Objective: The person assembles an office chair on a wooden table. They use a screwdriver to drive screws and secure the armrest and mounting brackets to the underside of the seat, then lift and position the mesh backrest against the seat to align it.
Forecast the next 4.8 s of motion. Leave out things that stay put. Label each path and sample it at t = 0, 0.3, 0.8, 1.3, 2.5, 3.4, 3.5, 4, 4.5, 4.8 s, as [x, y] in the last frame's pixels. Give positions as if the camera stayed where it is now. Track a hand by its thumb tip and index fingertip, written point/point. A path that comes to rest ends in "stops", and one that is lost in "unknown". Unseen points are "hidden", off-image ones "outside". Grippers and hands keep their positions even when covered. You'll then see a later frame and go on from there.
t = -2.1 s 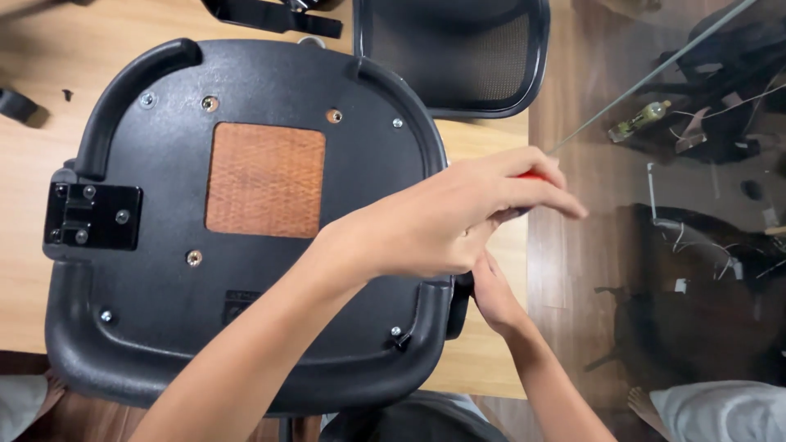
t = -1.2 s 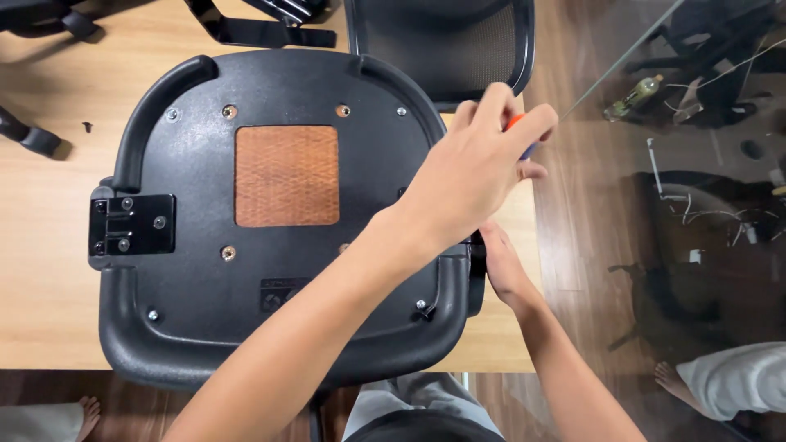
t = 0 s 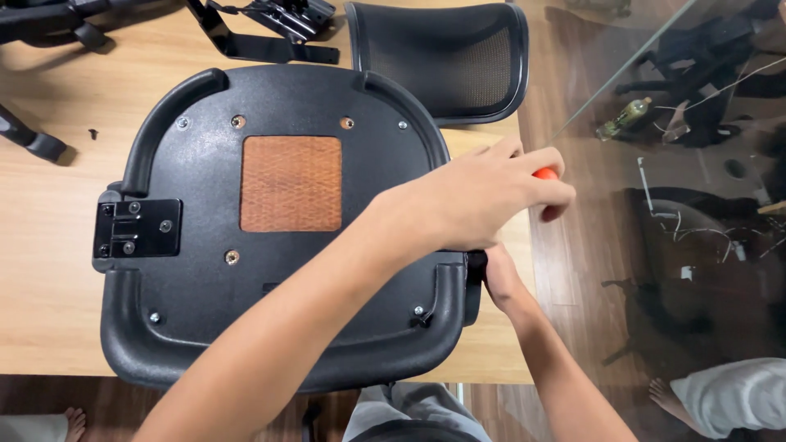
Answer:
orange and blue screwdriver: [543, 179] [518, 135] [526, 147] [513, 143] [533, 177] [381, 186] [373, 186] [375, 188] stops
small black screw: [421, 322] [421, 322] [421, 322] [421, 322] [421, 322] [421, 322] [421, 322] [426, 321] [485, 242] [476, 241]
left hand: [496, 220]/[540, 213] [530, 168]/[515, 141] [523, 175]/[525, 149] [523, 167]/[517, 141] [497, 220]/[536, 207] [364, 164]/[367, 146] [350, 157]/[354, 145] [353, 160]/[353, 150] [357, 164]/[356, 155] [357, 165]/[357, 155]
right hand: [483, 232]/[461, 228] [483, 229]/[459, 222] [481, 228]/[456, 223] [481, 225]/[457, 222] [478, 223]/[456, 226] [480, 219]/[471, 223] [477, 219]/[478, 208] [423, 332]/[430, 312] [494, 245]/[492, 240] [483, 243]/[482, 240]

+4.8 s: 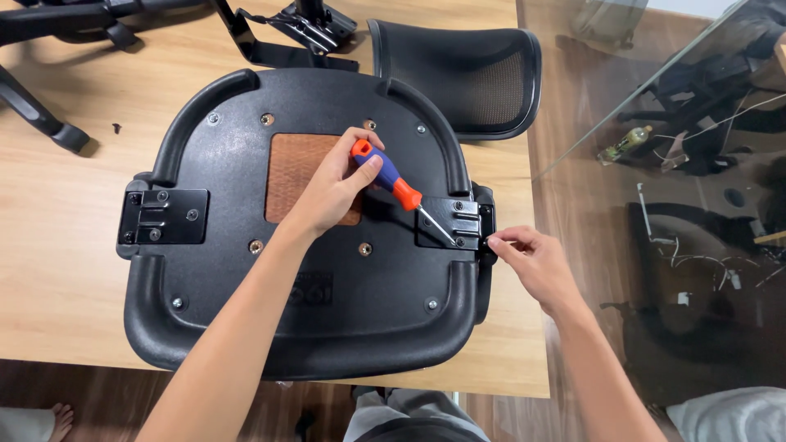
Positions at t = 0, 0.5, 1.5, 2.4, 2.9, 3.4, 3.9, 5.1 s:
orange and blue screwdriver: [398, 187] [402, 188] [408, 185] [456, 179] [465, 181] [467, 187] [493, 197] [516, 213]
left hand: [381, 160]/[381, 152] [385, 162]/[384, 152] [387, 158]/[386, 146] [458, 168]/[451, 140] [466, 168]/[458, 137] [471, 176]/[464, 143] [498, 199]/[495, 154] [504, 234]/[568, 206]
right hand: [494, 243]/[492, 241] [489, 239]/[488, 240] [497, 233]/[494, 237] [492, 233]/[489, 228] [492, 235]/[489, 231] [495, 235]/[486, 233] [485, 245]/[485, 233] [479, 255]/[465, 248]

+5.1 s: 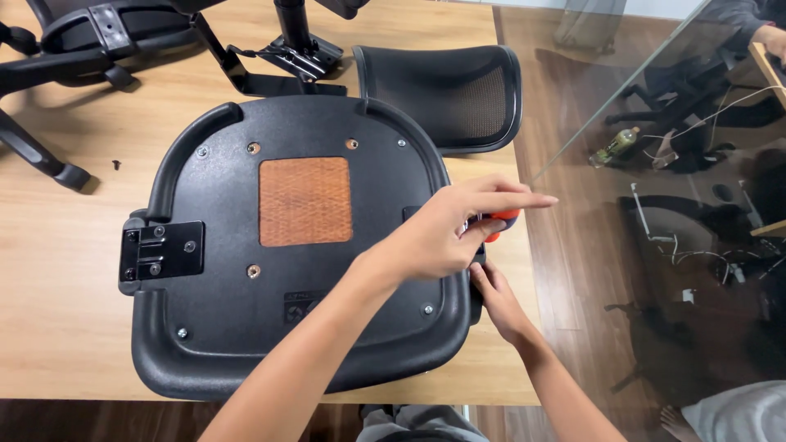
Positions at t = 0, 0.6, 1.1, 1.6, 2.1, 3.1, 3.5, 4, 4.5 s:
orange and blue screwdriver: [500, 222] [520, 216] [514, 215] [524, 214] [511, 194] [510, 189] [510, 187] [514, 183] [489, 179]
left hand: [490, 243]/[549, 213] [506, 236]/[555, 217] [497, 230]/[537, 189] [531, 227]/[565, 180] [530, 215]/[508, 178] [535, 237]/[535, 216] [499, 229]/[536, 200] [521, 220]/[531, 190] [526, 213]/[498, 180]

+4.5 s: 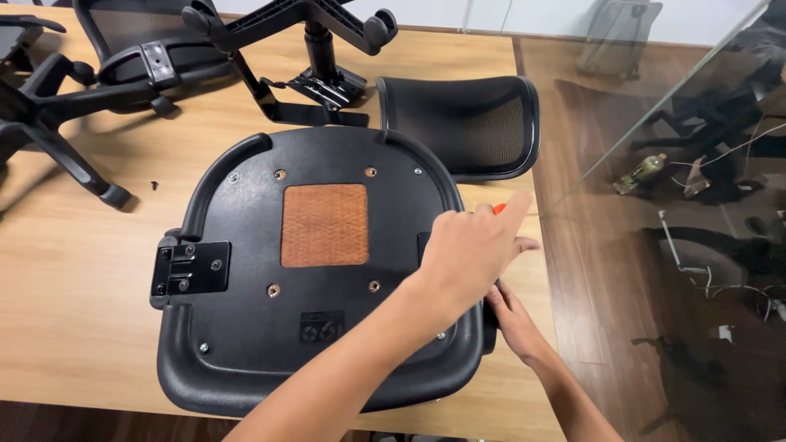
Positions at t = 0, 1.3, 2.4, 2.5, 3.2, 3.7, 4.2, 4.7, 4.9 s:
orange and blue screwdriver: [500, 210] [515, 212] hidden hidden [519, 225] [516, 228] [526, 231] [522, 221] [509, 218]
left hand: [536, 244]/[509, 211] [526, 241]/[509, 216] [502, 273]/[561, 255] [487, 286]/[555, 274] [553, 285]/[562, 244] [504, 292]/[542, 249] [506, 282]/[528, 269] [501, 252]/[538, 217] [518, 270]/[549, 216]
right hand: [492, 285]/[485, 277] [490, 281]/[480, 273] [484, 283]/[475, 274] [484, 282]/[474, 272] [485, 284]/[476, 272] [484, 281]/[474, 268] [484, 288]/[472, 270] [481, 277]/[475, 262] [482, 282]/[473, 271]

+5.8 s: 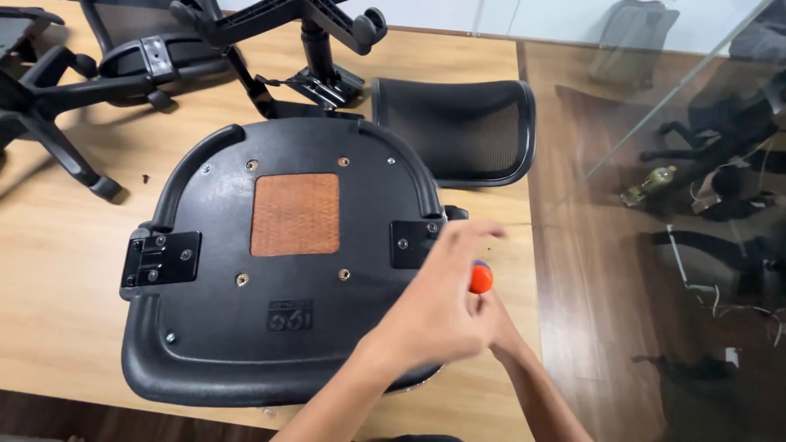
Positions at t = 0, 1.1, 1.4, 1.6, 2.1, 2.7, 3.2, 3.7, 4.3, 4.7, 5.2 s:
orange and blue screwdriver: [479, 277] [475, 237] [474, 226] [464, 247] [467, 221] [456, 206] [470, 217] [480, 215] [491, 212] [475, 227] [478, 150]
left hand: [474, 294]/[485, 225] [495, 257]/[482, 204] [468, 268]/[490, 256] [479, 263]/[494, 213] [465, 272]/[527, 221] [455, 264]/[476, 192] [470, 272]/[492, 234] [482, 256]/[507, 241] [483, 240]/[499, 223] [481, 246]/[485, 213] [520, 157]/[477, 121]
right hand: [456, 283]/[448, 271] [461, 267]/[461, 250] [463, 269]/[460, 253] [463, 268]/[466, 250] [468, 270]/[461, 257] [463, 267]/[460, 259] [458, 275]/[456, 254] [460, 265]/[467, 248] [463, 265]/[461, 252] [463, 261]/[459, 257] [470, 261]/[470, 257]

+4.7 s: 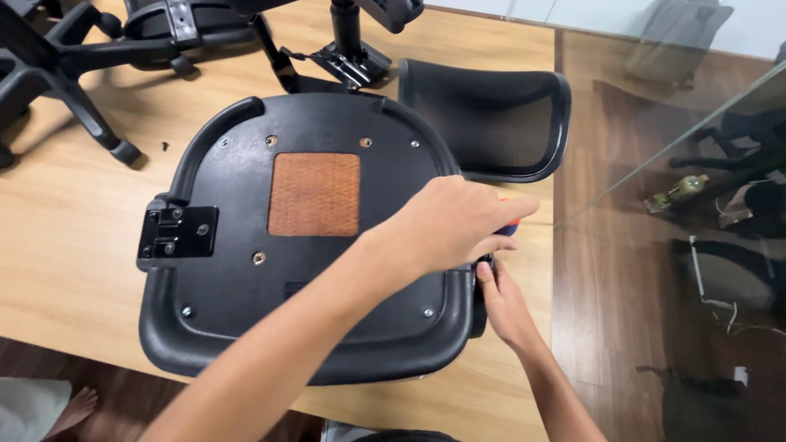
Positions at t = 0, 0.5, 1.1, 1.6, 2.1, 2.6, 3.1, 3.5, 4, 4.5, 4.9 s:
orange and blue screwdriver: [507, 228] [513, 145] [113, 206] [170, 281] [172, 273] [148, 274] [114, 274] stops
black chair seat with armrests: [312, 237] [312, 237] [312, 237] [312, 237] [312, 237] [307, 237] [360, 217] [264, 209] [128, 298] [101, 303] [115, 292]
left hand: [511, 248]/[518, 215] [570, 160]/[525, 120] [108, 215]/[118, 222] [179, 293]/[180, 294] [185, 297]/[157, 285] [170, 217]/[190, 225] [261, 211]/[291, 215] [269, 189]/[281, 179] [218, 211]/[270, 204] [67, 196]/[138, 191] [99, 228]/[144, 234]
right hand: [482, 262]/[478, 257] [489, 262]/[488, 258] [465, 225]/[496, 220] [470, 226]/[481, 243] [479, 231]/[483, 251] [486, 230]/[480, 239] [570, 137]/[571, 159] [326, 109]/[391, 124] [3, 249]/[103, 241] [87, 259]/[96, 212] [16, 365]/[20, 334]

